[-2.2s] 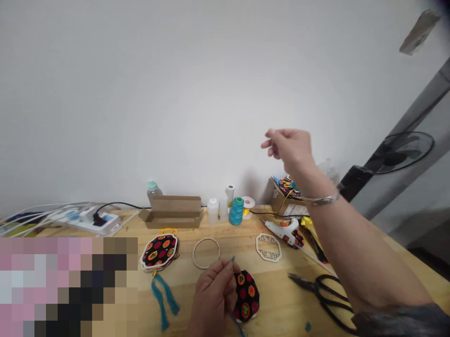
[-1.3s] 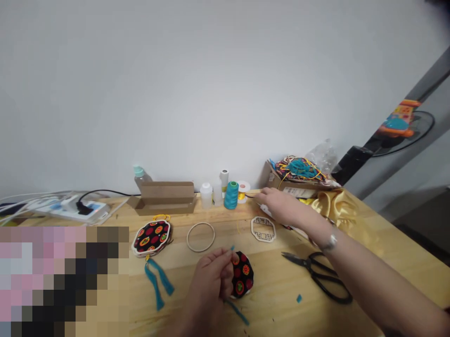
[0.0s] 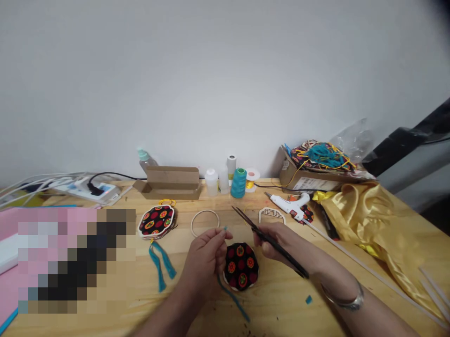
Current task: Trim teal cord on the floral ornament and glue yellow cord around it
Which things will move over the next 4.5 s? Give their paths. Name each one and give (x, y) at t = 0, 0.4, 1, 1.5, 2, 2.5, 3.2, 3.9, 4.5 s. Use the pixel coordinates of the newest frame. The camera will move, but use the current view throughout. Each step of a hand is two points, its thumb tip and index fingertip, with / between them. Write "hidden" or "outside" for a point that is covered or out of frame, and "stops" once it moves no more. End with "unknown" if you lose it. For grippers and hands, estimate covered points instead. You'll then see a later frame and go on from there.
black scissors: (296, 260) (272, 250) (269, 253) (269, 250) (269, 250) (270, 255) (330, 272) (338, 274) (338, 274)
left hand: (230, 231)/(229, 238) (231, 231)/(231, 239) (239, 237)/(240, 247) (239, 238)/(240, 247) (239, 238)/(240, 247) (234, 234)/(234, 241) (214, 220)/(235, 228) (219, 229)/(229, 217) (244, 239)/(248, 236)

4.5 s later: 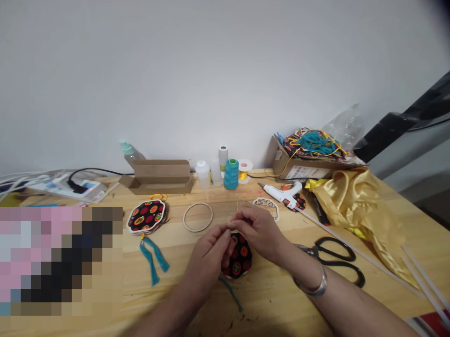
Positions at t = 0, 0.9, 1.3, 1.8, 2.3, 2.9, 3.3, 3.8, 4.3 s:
teal cord: (223, 280) (219, 271) (219, 270) (221, 275) (221, 279) (222, 275) (222, 277) (220, 276) (222, 280)
left hand: (235, 229)/(240, 226) (220, 221)/(221, 227) (220, 221)/(222, 226) (229, 226)/(232, 238) (233, 231)/(230, 248) (231, 228)/(231, 241) (233, 230)/(233, 245) (230, 229)/(229, 245) (235, 232)/(233, 251)
right hand: (232, 222)/(234, 229) (250, 223)/(250, 226) (253, 224)/(249, 227) (238, 239)/(242, 244) (237, 228)/(240, 234) (227, 231)/(229, 230) (232, 223)/(234, 228) (225, 231)/(221, 227) (230, 224)/(233, 230)

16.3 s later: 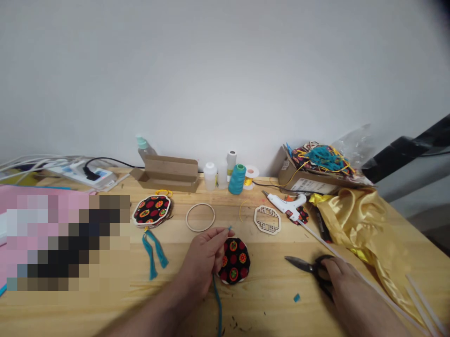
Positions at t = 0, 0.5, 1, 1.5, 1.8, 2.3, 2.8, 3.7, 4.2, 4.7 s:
black scissors: (316, 270) (279, 259) (266, 250) (261, 255) (260, 254) (261, 254) (261, 254) (260, 253) (266, 249) (285, 235)
left hand: (230, 229)/(233, 236) (231, 229)/(234, 237) (227, 226)/(229, 232) (233, 231)/(234, 240) (237, 234)/(237, 244) (237, 234)/(238, 245) (237, 234)/(238, 245) (236, 233)/(237, 244) (234, 230)/(235, 239) (221, 222)/(230, 232)
right hand: (335, 280)/(317, 266) (275, 264)/(275, 255) (271, 250)/(263, 272) (259, 256)/(260, 279) (259, 256)/(258, 275) (259, 257)/(261, 275) (259, 258)/(262, 277) (258, 258)/(265, 276) (254, 256)/(266, 262) (293, 243)/(297, 244)

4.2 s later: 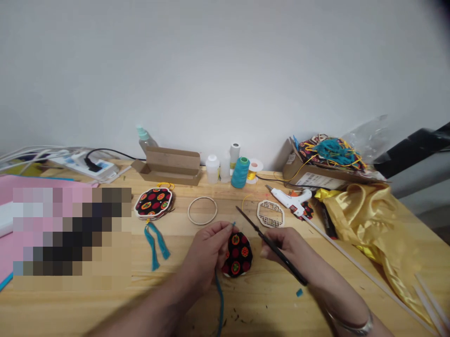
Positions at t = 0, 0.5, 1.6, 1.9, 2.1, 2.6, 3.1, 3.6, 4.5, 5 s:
black scissors: (271, 245) (289, 230) stops
left hand: (236, 224)/(237, 233) (223, 216)/(232, 226) (218, 215)/(235, 214) (234, 225)/(239, 232) (237, 226)/(234, 243) (239, 230)/(240, 242) (229, 220)/(228, 226) stops
right hand: (256, 250)/(269, 257) (296, 238)/(300, 239) (227, 234)/(226, 239) (236, 226)/(236, 231) (239, 225)/(237, 232) (239, 224)/(240, 234) (252, 230)/(251, 237) (252, 234)/(252, 241) (249, 237)/(250, 242) (252, 232)/(252, 238)

